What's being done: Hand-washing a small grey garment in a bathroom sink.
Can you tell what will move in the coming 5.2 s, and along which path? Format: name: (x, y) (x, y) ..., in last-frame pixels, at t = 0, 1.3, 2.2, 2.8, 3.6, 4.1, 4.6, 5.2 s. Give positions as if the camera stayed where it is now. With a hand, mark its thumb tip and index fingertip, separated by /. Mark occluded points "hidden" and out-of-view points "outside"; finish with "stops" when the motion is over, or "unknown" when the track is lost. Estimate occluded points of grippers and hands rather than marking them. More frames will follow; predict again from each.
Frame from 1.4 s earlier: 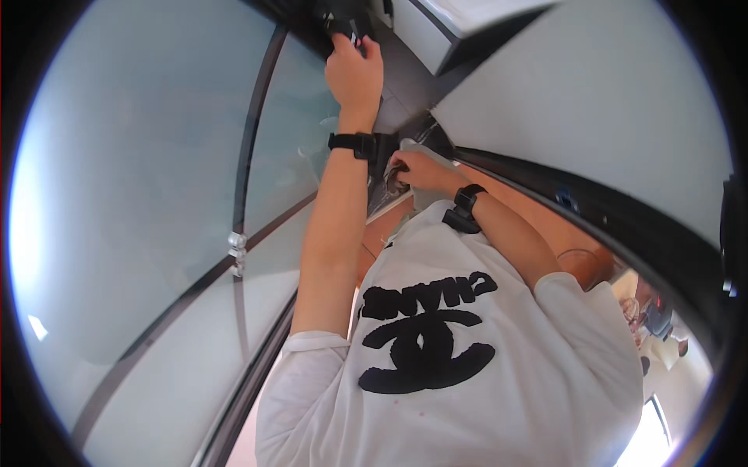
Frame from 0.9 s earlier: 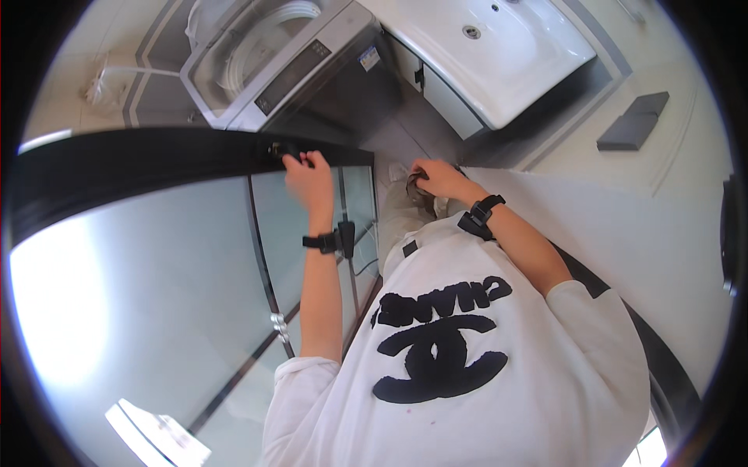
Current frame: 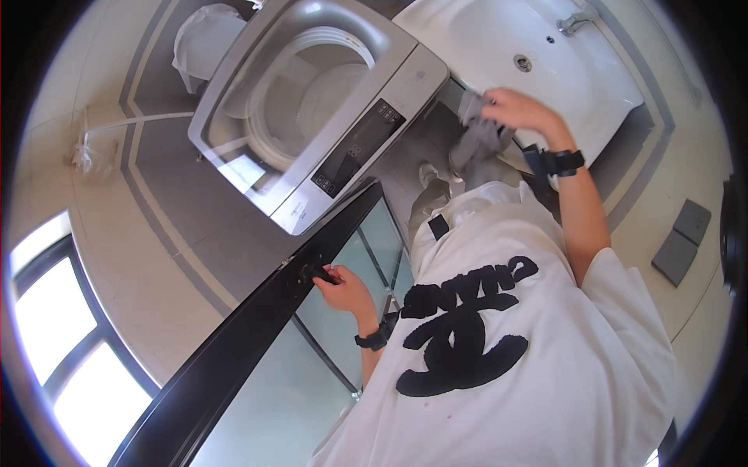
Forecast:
small grey garment: (479, 132) (542, 74) (546, 73) (543, 75) (536, 76) (530, 71) (533, 69) (548, 71)
chrome faucet lever: (580, 18) (580, 18) (580, 18) (580, 18) (580, 18) (580, 18) (566, 46) (561, 50)
left hand: (333, 269)/(329, 269) (499, 60)/(508, 61) (521, 50)/(522, 72) (523, 55)/(522, 75) (514, 52)/(512, 68) (529, 64)/(525, 64) (526, 57)/(534, 58) (535, 67)/(537, 69)
right hand: (483, 111)/(490, 111) (548, 70)/(539, 75) (548, 69)/(542, 72) (549, 69)/(542, 72) (544, 68)/(531, 69) (538, 70)/(534, 74) (555, 56)/(558, 48) (563, 48)/(566, 39)

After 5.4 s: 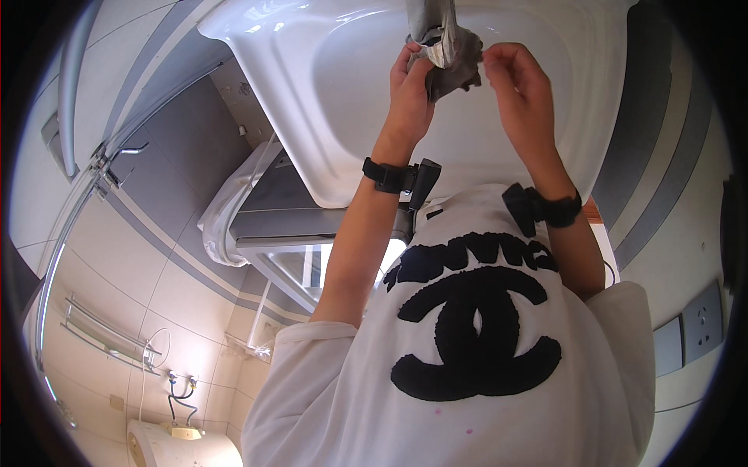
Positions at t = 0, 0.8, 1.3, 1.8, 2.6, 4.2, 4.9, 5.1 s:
small grey garment: (452, 67) (432, 70) (423, 61) (429, 65) (440, 77) (429, 72) (433, 75) (423, 73)
left hand: (432, 56)/(432, 43) (413, 66)/(409, 51) (377, 59)/(372, 53) (409, 68)/(395, 66) (418, 50)/(437, 59) (412, 46)/(429, 43) (402, 46)/(429, 41) (403, 43)/(431, 36)
right hand: (476, 69)/(479, 54) (442, 70)/(448, 53) (465, 60)/(476, 46) (453, 53)/(467, 45) (441, 41)/(426, 47) (468, 37)/(442, 47) (415, 41)/outside (387, 38)/outside

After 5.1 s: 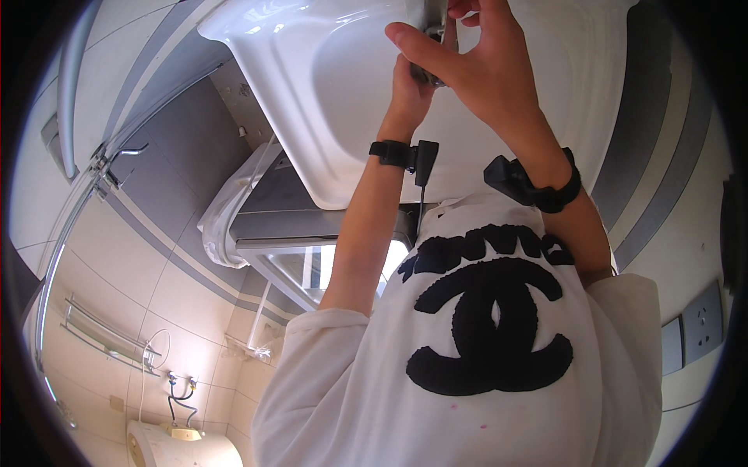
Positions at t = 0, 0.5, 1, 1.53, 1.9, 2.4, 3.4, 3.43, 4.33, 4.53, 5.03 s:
small grey garment: (427, 75) (445, 84) (451, 80) (450, 90) (450, 90) (447, 80) (436, 80) stops
left hand: (407, 44)/(435, 37) (430, 58)/(450, 55) (422, 73)/(433, 74) (423, 72)/(425, 83) (427, 77)/(426, 92) (418, 79)/(411, 85) (431, 79)/(420, 67) (429, 79)/(418, 68) (423, 96)/(404, 82) (421, 91)/(403, 80) (416, 83)/(404, 76)
right hand: (393, 39)/outside (452, 71)/(455, 51) (464, 79)/(462, 65) (470, 80)/(483, 90) (472, 80)/(480, 84) (474, 64)/(475, 57) (462, 95)/(464, 87) (464, 98)/(466, 90) (465, 76)/(474, 74) (469, 83)/(476, 73) (480, 87)/(481, 69)

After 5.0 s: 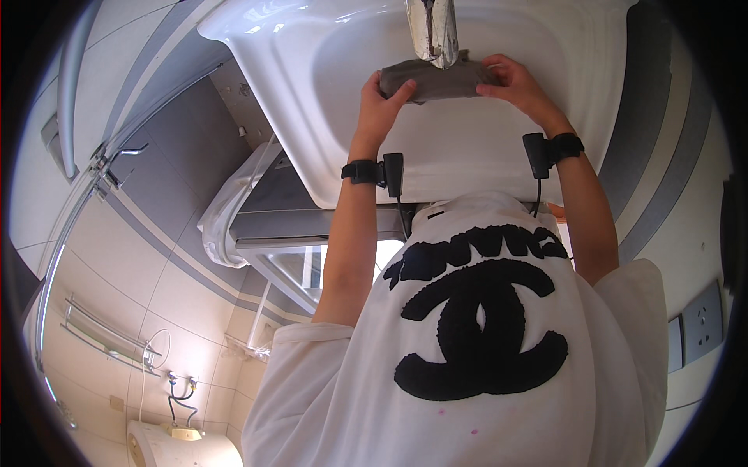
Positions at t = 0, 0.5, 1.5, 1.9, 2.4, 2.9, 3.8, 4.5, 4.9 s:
small grey garment: (436, 81) (431, 81) (430, 79) (430, 79) (428, 76) (427, 71) (426, 69) (436, 78) (439, 79)
left hand: (414, 82)/(403, 76) (400, 81)/(390, 75) (409, 83)/(402, 80) (415, 90)/(405, 88) (411, 88)/(398, 82) (403, 76)/(392, 72) (428, 84)/(411, 73) (395, 81)/(377, 77) (382, 79)/(387, 71)
right hand: (479, 86)/(480, 68) (478, 84)/(478, 66) (476, 66)/(483, 61) (474, 64)/(484, 58) (481, 65)/(484, 66) (489, 50)/(481, 54) (481, 40)/(470, 46) (501, 65)/(506, 64) (497, 72)/(492, 69)

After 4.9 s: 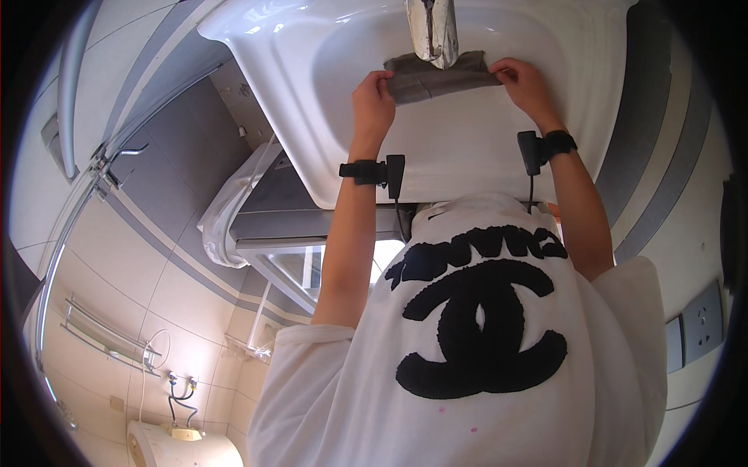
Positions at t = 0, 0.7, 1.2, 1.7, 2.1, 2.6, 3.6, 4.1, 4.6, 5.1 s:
small grey garment: (439, 79) (435, 78) (450, 101) (451, 109) (449, 108) (446, 103) (469, 101) (475, 101) (454, 120) (489, 115)
left hand: (382, 79)/(388, 72) (428, 95)/(418, 71) (414, 111)/(425, 94) (449, 117)/(422, 121) (445, 88)/(442, 115) (436, 85)/(435, 106) (456, 79)/(457, 103) (461, 80)/(465, 102) (440, 94)/(449, 117) (481, 99)/(479, 122)
right hand: (498, 72)/(493, 69) (456, 88)/(450, 65) (481, 101)/(470, 88) (462, 124)/(474, 106) (445, 110)/(458, 113) (450, 84)/(454, 106) (469, 78)/(463, 97) (476, 78)/(478, 91) (461, 103)/(463, 119) (490, 90)/(489, 109)

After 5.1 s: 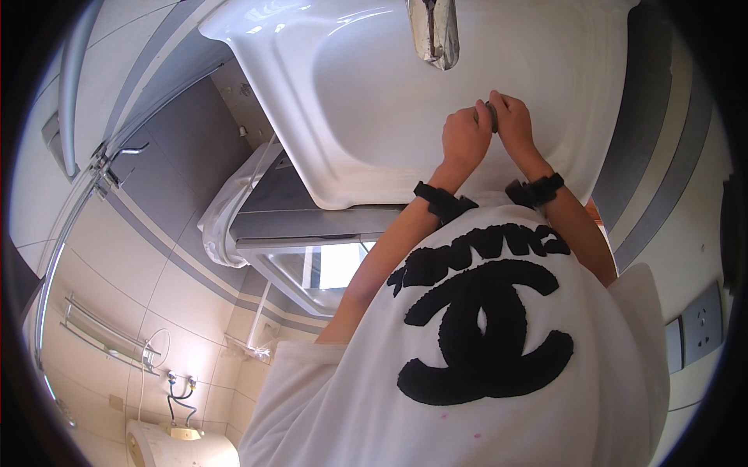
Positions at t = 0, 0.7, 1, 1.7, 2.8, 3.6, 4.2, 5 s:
small grey garment: (491, 117) (461, 118) (457, 117) (456, 110) (484, 113) (487, 122) (473, 118) (472, 109)
left hand: (482, 100)/(480, 123) (452, 94)/(455, 118) (441, 92)/(447, 119) (438, 84)/(442, 114) (468, 89)/(468, 117) (467, 105)/(464, 132) (460, 104)/(462, 110) (456, 90)/(456, 115)
right hand: (491, 92)/(490, 111) (466, 99)/(466, 113) (461, 98)/(462, 118) (461, 95)/(458, 120) (488, 93)/(488, 108) (496, 100)/(502, 119) (467, 122)/(465, 113) (469, 86)/(471, 108)

